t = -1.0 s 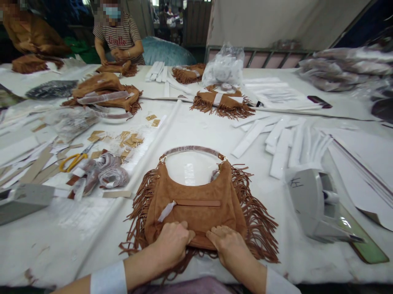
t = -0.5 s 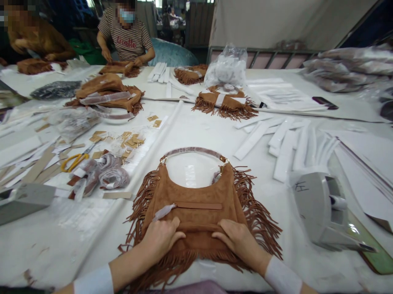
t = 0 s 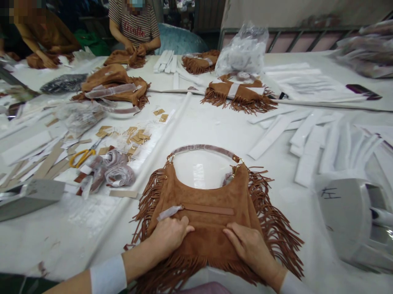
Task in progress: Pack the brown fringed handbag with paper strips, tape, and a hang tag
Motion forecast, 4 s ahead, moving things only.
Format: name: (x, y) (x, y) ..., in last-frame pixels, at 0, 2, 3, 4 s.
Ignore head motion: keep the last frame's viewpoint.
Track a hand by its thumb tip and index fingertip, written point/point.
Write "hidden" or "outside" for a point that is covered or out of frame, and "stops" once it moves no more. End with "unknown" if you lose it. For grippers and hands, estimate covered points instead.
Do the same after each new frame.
white padding strip: (268, 139) (268, 139) (276, 158) (222, 194)
white padding strip: hidden hidden (271, 152) (233, 175)
left hand: (190, 226)/(181, 225) (198, 235)/(214, 232) (199, 248)/(215, 232) (211, 256)/(216, 236)
right hand: (227, 230)/(227, 234) (266, 171)/(261, 173) (280, 167)/(280, 163) (250, 229)/(248, 203)

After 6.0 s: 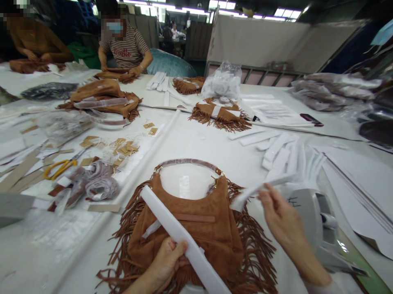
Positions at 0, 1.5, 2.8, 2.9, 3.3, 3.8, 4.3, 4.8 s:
white padding strip: (183, 241) (205, 216) (180, 240) (179, 243) (189, 242) stops
left hand: (186, 240)/(191, 244) (185, 232)/(190, 230) (189, 257)/(187, 263) (191, 258)/(189, 259) (180, 247)/(191, 244) (185, 242)/(185, 246) (185, 242)/(187, 241) (186, 239)/(183, 243)

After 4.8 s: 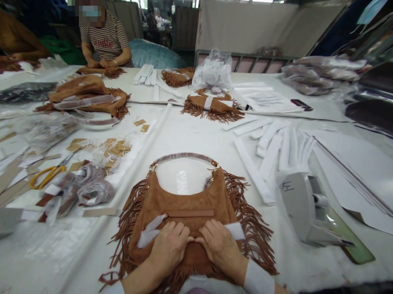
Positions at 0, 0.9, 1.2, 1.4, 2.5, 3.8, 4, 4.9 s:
thin translucent paper band: (182, 180) (182, 180) (182, 180) (182, 180) (182, 180) (185, 165) (180, 185) (188, 217)
left hand: (188, 234)/(185, 238) (186, 233)/(190, 231) (185, 247)/(195, 238) (191, 263)/(197, 239) (190, 266)/(196, 237) (188, 263)/(196, 236) (186, 266)/(196, 238) (176, 267)/(191, 244)
right hand: (198, 235)/(202, 238) (197, 225)/(199, 229) (197, 222)/(198, 226) (195, 235)/(196, 227) (194, 186)/(193, 176) (184, 149)/(185, 152) (182, 176)/(184, 179) (198, 252)/(191, 253)

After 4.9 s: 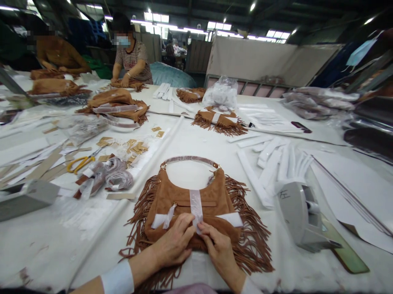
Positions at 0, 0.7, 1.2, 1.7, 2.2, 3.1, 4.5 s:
left hand: (184, 247)/(198, 228) (187, 240)/(203, 232) (182, 240)/(202, 230) (188, 257)/(204, 233) (188, 244)/(203, 234) (192, 246)/(203, 237) (192, 231)/(198, 218)
right hand: (205, 233)/(199, 234) (208, 209)/(202, 207) (194, 202)/(188, 192) (208, 285)/(199, 267) (212, 271)/(199, 260) (207, 278)/(194, 266) (202, 221)/(196, 225)

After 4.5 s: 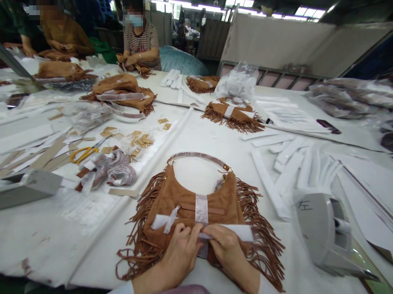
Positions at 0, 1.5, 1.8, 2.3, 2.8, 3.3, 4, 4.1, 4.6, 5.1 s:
piece of clear tape: hidden hidden hidden hidden (372, 284) outside (239, 260) (221, 246) (199, 218) (200, 219)
left hand: (196, 241)/(204, 226) (205, 268)/(210, 238) (203, 266)/(212, 245) (198, 257)/(210, 244) unknown
right hand: (209, 233)/(202, 235) (227, 214)/(224, 211) (375, 264)/(360, 257) (388, 271)/(365, 270) (388, 293)/(380, 293) outside (241, 249)/(241, 259) (224, 243)/(222, 251) (202, 214)/(203, 215) unknown

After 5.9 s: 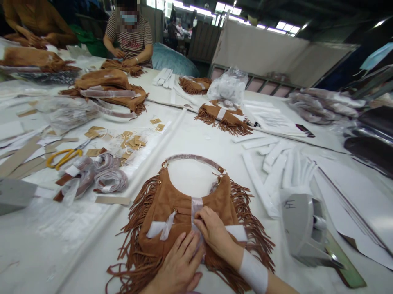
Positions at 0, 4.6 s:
brown fringed handbag: (193, 220) (196, 201)
thin translucent paper band: (197, 217) (200, 206)
left hand: (201, 272)/(203, 246) (189, 185)/(197, 189)
right hand: (196, 220)/(196, 221) (207, 202)/(196, 190)

